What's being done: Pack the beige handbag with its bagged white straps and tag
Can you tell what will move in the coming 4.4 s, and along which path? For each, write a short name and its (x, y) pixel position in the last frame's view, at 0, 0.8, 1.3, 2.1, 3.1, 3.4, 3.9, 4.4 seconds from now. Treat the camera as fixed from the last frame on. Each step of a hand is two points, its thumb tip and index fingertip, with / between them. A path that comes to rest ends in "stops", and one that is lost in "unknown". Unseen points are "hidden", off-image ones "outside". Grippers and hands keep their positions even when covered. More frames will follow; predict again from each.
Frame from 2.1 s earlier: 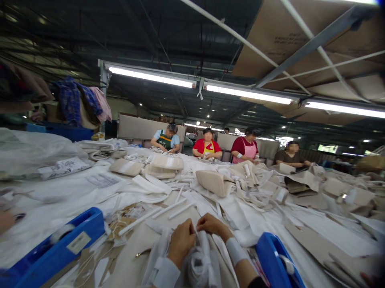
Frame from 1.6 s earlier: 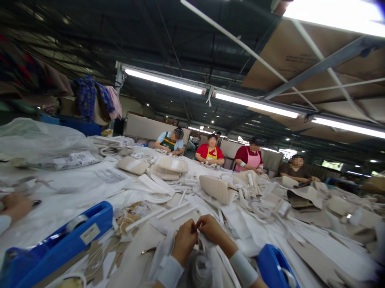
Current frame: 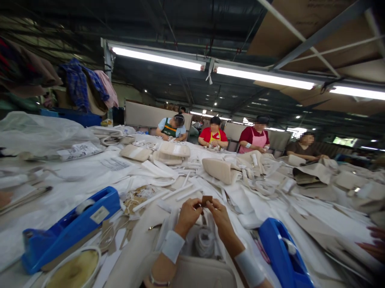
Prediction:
small brown tag: (207, 201) (198, 209) (197, 205) (200, 210) (209, 210) (210, 209) (215, 196) hidden
left hand: (202, 210)/(205, 208) (193, 207)/(191, 198) (192, 206)/(198, 198) (195, 205)/(197, 205) (199, 214)/(208, 205) (201, 214)/(207, 215) (195, 214)/(203, 208) (194, 213)/(198, 213)
right hand: (206, 202)/(204, 202) (199, 207)/(200, 210) (199, 206)/(198, 211) (201, 207)/(200, 202) (209, 213)/(205, 212) (207, 211)/(205, 211) (206, 201)/(207, 202) (201, 216)/(202, 213)

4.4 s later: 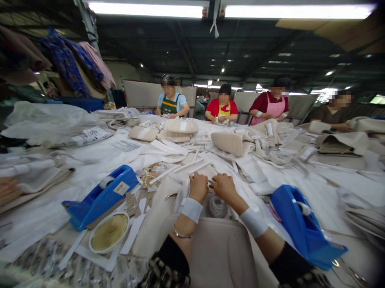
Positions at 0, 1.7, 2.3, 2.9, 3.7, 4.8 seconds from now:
left hand: (206, 183)/(209, 183) (208, 188)/(210, 190) (208, 187)/(211, 190) (208, 187)/(212, 191) (211, 186)/(214, 188) (224, 191)/(224, 195)
right hand: (213, 185)/(213, 183) (205, 233)/(197, 226) (245, 183)/(247, 185) (239, 182)/(243, 182) (249, 176)/(250, 179) (251, 233)/(250, 208)

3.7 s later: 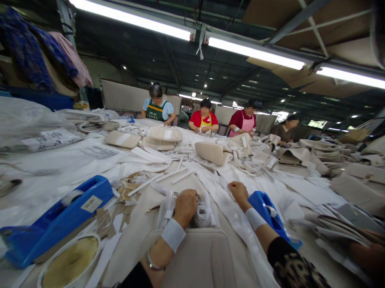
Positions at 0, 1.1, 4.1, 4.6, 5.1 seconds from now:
left hand: (195, 197)/(198, 199) (208, 201)/(208, 205) (184, 195)/(187, 193) (182, 194)/(183, 192) (184, 191)/(185, 189)
right hand: (228, 185)/(230, 188) (233, 240)/(231, 216) unknown

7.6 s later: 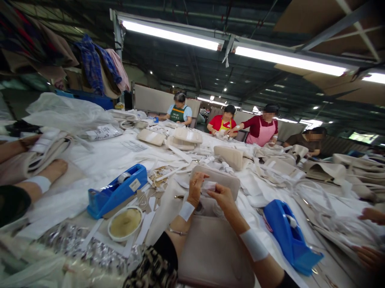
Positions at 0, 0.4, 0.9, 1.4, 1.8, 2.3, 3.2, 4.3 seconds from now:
translucent white wrapping strip: (209, 187) (211, 229) (210, 244) (213, 235) (212, 250) outside outside outside
left hand: (202, 174)/(209, 178) (211, 180)/(213, 190) (213, 202)/(219, 202) (213, 201)/(219, 204) (208, 236)/(219, 232) (211, 263)/(221, 244) (210, 278)/(223, 257) (212, 272)/(219, 250)
right hand: (207, 192)/(206, 192) (221, 237)/(213, 245) (221, 252)/(213, 253) (221, 271)/(206, 260) (220, 273)/(207, 263) outside outside outside

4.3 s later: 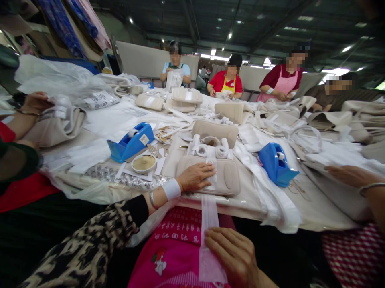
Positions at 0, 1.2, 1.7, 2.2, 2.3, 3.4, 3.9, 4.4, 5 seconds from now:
translucent white wrapping strip: (210, 224) (211, 172) (212, 170) (214, 170) (214, 171) hidden (210, 156) (210, 161) (208, 177)
left hand: (211, 185)/(216, 174) (209, 179)/(212, 165) (212, 179)/(215, 167) (213, 173)/(216, 162) (213, 173)/(217, 161) unknown
right hand: (217, 251)/(206, 244) (212, 153)/(212, 158) (210, 153)/(211, 156) (209, 148)/(209, 147) (211, 146)/(210, 145) (227, 141)/(224, 142) (291, 157)/(289, 158) (299, 151)/(301, 150) (301, 182)/(298, 186)

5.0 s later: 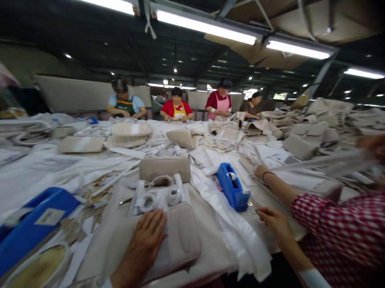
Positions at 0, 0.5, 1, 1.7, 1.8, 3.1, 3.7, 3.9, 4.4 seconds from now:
beige handbag: (165, 236) (165, 236) (165, 236) (165, 236) (165, 236) (155, 244) (158, 262) (159, 264) (164, 255)
translucent white wrapping strip: (161, 244) (169, 246) (166, 247) (164, 242) (163, 243) (160, 239) (158, 262) (158, 262) (159, 259)
left hand: (162, 231)/(168, 216) (164, 235)/(167, 219) (164, 235)/(167, 217) (165, 234)/(167, 215) (165, 234)/(167, 215) (129, 234)/(126, 219) (160, 227)/(164, 225) (159, 229)/(164, 225) (158, 229)/(164, 221)
right hand: (255, 210)/(254, 212) (170, 212)/(166, 219) (158, 201)/(157, 202) (160, 190)/(160, 186) (161, 186)/(161, 182) (179, 216)/(190, 200) (167, 218)/(170, 214) (169, 212)/(171, 214) (178, 217)/(181, 200)

